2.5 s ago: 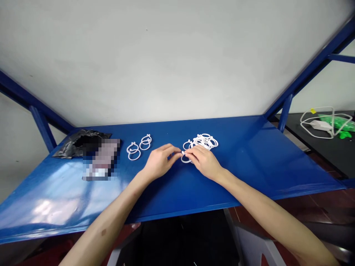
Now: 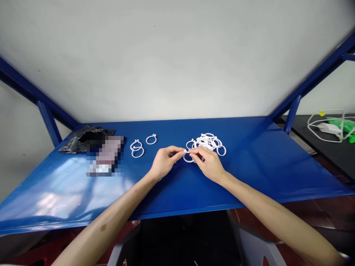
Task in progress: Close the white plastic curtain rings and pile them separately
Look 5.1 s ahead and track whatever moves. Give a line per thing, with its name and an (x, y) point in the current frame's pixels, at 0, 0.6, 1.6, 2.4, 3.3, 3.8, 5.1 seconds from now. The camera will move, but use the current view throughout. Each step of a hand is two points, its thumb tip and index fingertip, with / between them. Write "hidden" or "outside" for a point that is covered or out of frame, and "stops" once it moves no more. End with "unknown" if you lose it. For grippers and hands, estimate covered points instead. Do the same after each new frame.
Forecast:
white plastic curtain ring: (189, 157) (191, 157) (217, 142) hidden hidden hidden hidden
white plastic curtain ring: (151, 140) (151, 140) (163, 140) (190, 156) (191, 162) (220, 141) hidden
white plastic curtain ring: (138, 152) (138, 152) (138, 152) (138, 152) (138, 152) hidden (166, 143)
left hand: (186, 152)/(185, 152) (186, 152)/(187, 152) (165, 143)/(166, 144) (187, 155)/(187, 152) (187, 158)/(188, 159) (146, 139)/(141, 135) (171, 143)/(168, 139)
right hand: (191, 154)/(188, 154) (193, 152)/(188, 152) (215, 141)/(209, 138) (192, 152)/(191, 153) (190, 161)/(188, 161) (216, 136)/(213, 134) (193, 154)/(190, 152)

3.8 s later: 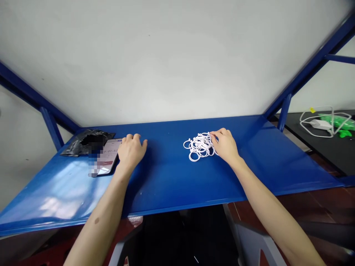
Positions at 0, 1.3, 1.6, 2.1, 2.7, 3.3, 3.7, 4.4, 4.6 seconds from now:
white plastic curtain ring: hidden (163, 143) (182, 157) (187, 157) (187, 159) (188, 160) (187, 156) (188, 157) (210, 139)
left hand: (145, 140)/(140, 137) (168, 143)/(166, 139) (185, 153)/(179, 155) (184, 152)/(183, 153) (185, 153)/(185, 154) (184, 156)/(186, 157) (184, 152)/(185, 152) (182, 152)/(185, 151) (154, 142)/(155, 133)
right hand: (211, 135)/(209, 134) (189, 152)/(186, 151) (181, 163)/(181, 158) (189, 152)/(187, 152) (188, 155)/(186, 158) (189, 158)/(186, 160) (188, 153)/(185, 154) (188, 153)/(186, 154) (208, 136)/(204, 136)

